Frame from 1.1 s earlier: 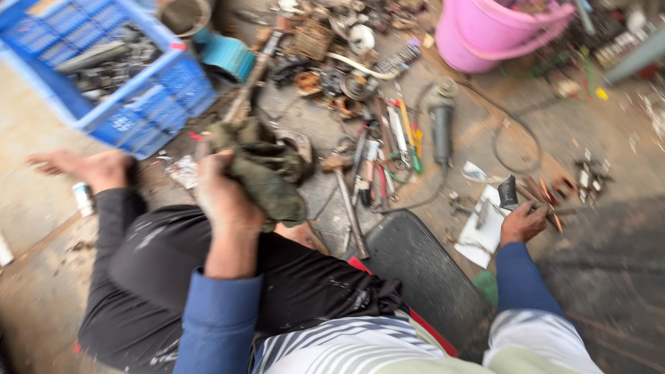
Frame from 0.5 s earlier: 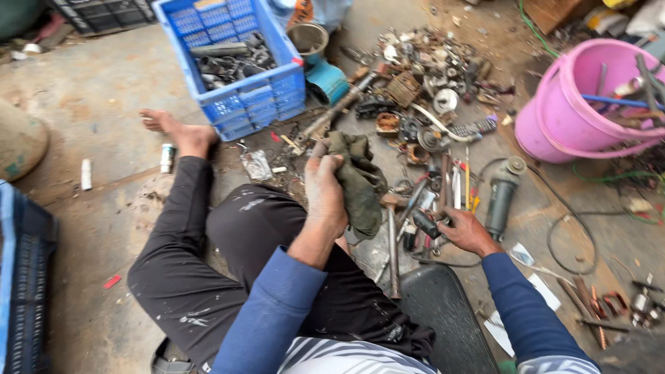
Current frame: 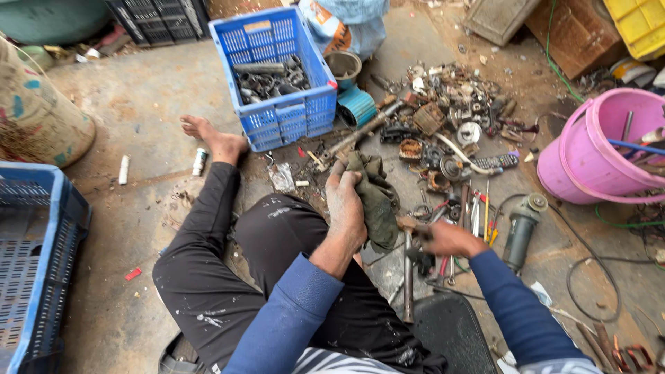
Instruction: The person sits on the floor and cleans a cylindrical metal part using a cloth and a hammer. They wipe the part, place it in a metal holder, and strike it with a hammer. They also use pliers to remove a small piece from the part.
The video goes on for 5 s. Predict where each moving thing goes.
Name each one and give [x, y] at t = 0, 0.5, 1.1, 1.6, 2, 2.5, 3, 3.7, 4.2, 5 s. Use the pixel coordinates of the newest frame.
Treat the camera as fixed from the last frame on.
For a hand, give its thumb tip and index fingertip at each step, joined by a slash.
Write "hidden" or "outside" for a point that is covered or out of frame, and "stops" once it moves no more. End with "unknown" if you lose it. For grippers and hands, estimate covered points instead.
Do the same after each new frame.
olive green cloth: [375, 199] [370, 198] [353, 199] [367, 194] [363, 194] [385, 198] [393, 162] [357, 208] [290, 187] [355, 217]
black cylindrical part with white end: [429, 263] [429, 263] [429, 263] [429, 263] [429, 267] [443, 221] [457, 144] [367, 177] [340, 181] [366, 195]
hammer with metal handle: [408, 265] [408, 265] [408, 265] [408, 265] [408, 265] [408, 265] [408, 265] [408, 265] [408, 265] [410, 211]
left hand: [356, 175]/[357, 156] [348, 177]/[353, 159] [330, 185]/[335, 159] [344, 179]/[346, 152] [341, 179]/[348, 153] [378, 206]/[365, 165] [403, 136]/[403, 124] [354, 191]/[353, 184] [330, 188]/[327, 182] [356, 209]/[352, 207]
right hand: [421, 241]/[423, 237] [386, 151]/[392, 136] [461, 211]/[469, 209] [436, 262]/[442, 257] [426, 264]/[434, 262] [444, 235]/[455, 224] [436, 174]/[449, 151] [393, 207]/[398, 189] [405, 284]/[416, 288] [414, 225]/[418, 221]

